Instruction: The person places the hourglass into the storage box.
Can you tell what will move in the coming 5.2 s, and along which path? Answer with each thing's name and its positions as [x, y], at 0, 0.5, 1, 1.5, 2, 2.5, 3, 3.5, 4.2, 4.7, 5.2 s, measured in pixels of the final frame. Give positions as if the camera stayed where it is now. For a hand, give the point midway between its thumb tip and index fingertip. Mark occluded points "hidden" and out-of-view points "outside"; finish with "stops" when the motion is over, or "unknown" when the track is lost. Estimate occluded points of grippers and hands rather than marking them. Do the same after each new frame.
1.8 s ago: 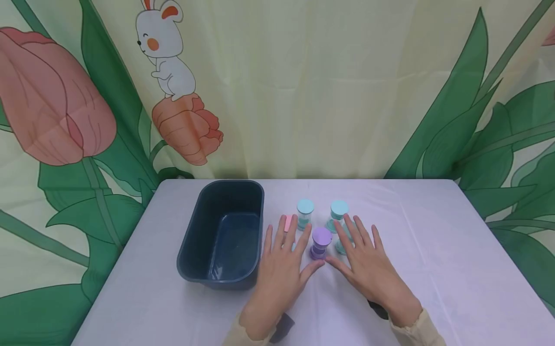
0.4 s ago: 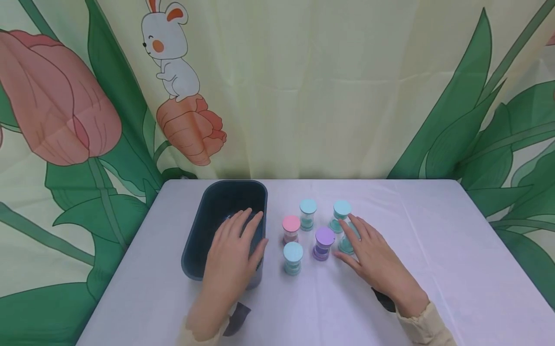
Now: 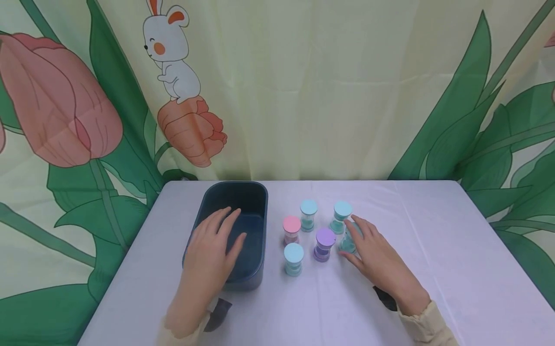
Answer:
light blue hourglass: [349, 240] [349, 240] [349, 240] [349, 240] [349, 239] [352, 233] [352, 227] [354, 223] [356, 212] [347, 199] [330, 186]
left hand: [243, 224] [214, 219] [201, 219] stops
right hand: [347, 238] [352, 234] [352, 234] [353, 234] [353, 233] [357, 228] [359, 223] [361, 218] [364, 208] [357, 195] [338, 183]

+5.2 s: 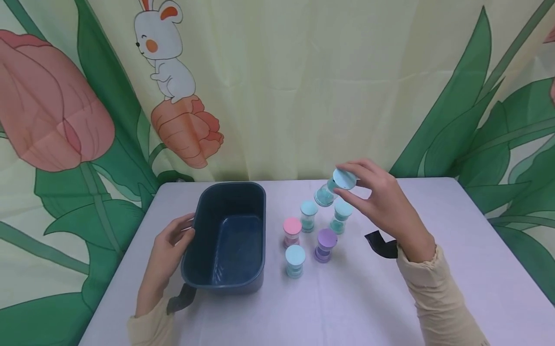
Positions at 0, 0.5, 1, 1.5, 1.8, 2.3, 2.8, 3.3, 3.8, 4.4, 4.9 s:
light blue hourglass: [334, 187] [309, 181] [292, 179] [270, 180] [260, 182] [248, 185] [235, 190] [233, 195] [227, 198] [226, 204] [230, 211]
right hand: [341, 184] [314, 177] [296, 174] [272, 174] [260, 175] [244, 178] [228, 183] [225, 189] [218, 191] [217, 197] [223, 205]

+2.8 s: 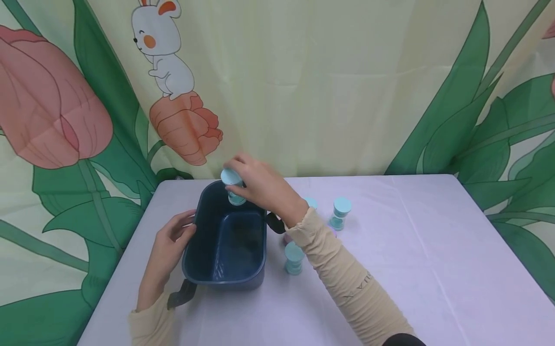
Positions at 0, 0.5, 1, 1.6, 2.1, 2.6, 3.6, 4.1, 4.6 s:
light blue hourglass: [234, 187] [232, 193] [226, 196] [226, 201] [229, 209] stops
right hand: [227, 181] [224, 187] [217, 189] [216, 195] [222, 202] [225, 206] [222, 204] [221, 201] [230, 202]

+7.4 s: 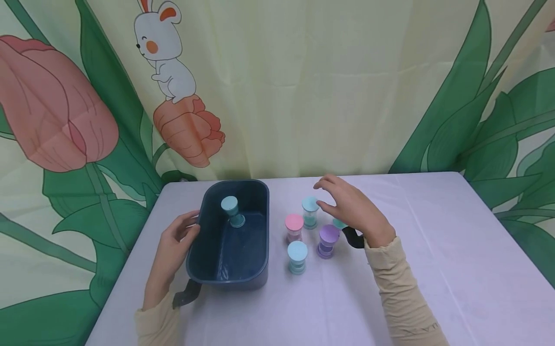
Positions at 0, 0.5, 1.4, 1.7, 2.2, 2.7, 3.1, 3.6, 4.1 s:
light blue hourglass: [341, 218] [341, 218] [341, 218] [341, 218] [342, 213] [343, 214] [343, 210] [339, 205] [331, 195]
right hand: [320, 199] [335, 200] [343, 206] [344, 208] [344, 208] [345, 208] [346, 204] [341, 199] [334, 190]

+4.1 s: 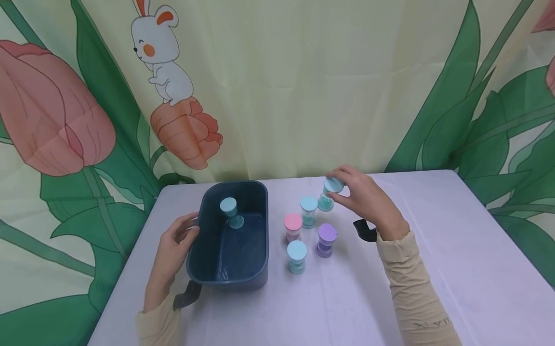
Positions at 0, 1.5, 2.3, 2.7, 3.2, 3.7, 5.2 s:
light blue hourglass: [330, 194] [304, 182] [287, 183] [278, 183] [275, 180] [265, 183] [254, 188]
right hand: [332, 189] [305, 178] [285, 178] [278, 178] [273, 175] [262, 175] [248, 180]

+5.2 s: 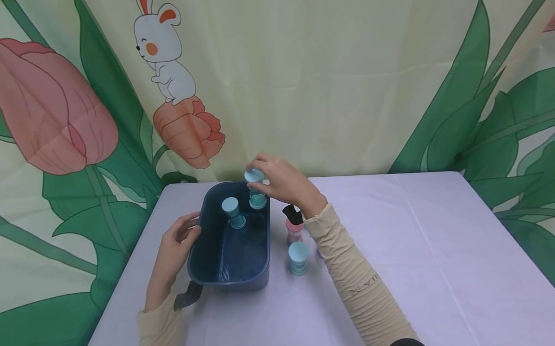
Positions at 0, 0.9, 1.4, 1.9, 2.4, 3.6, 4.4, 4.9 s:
light blue hourglass: [256, 188] [256, 202] [255, 208] [254, 211] stops
right hand: [250, 181] [250, 193] [249, 201] [248, 205] [248, 211] [252, 204] [278, 202] [296, 207]

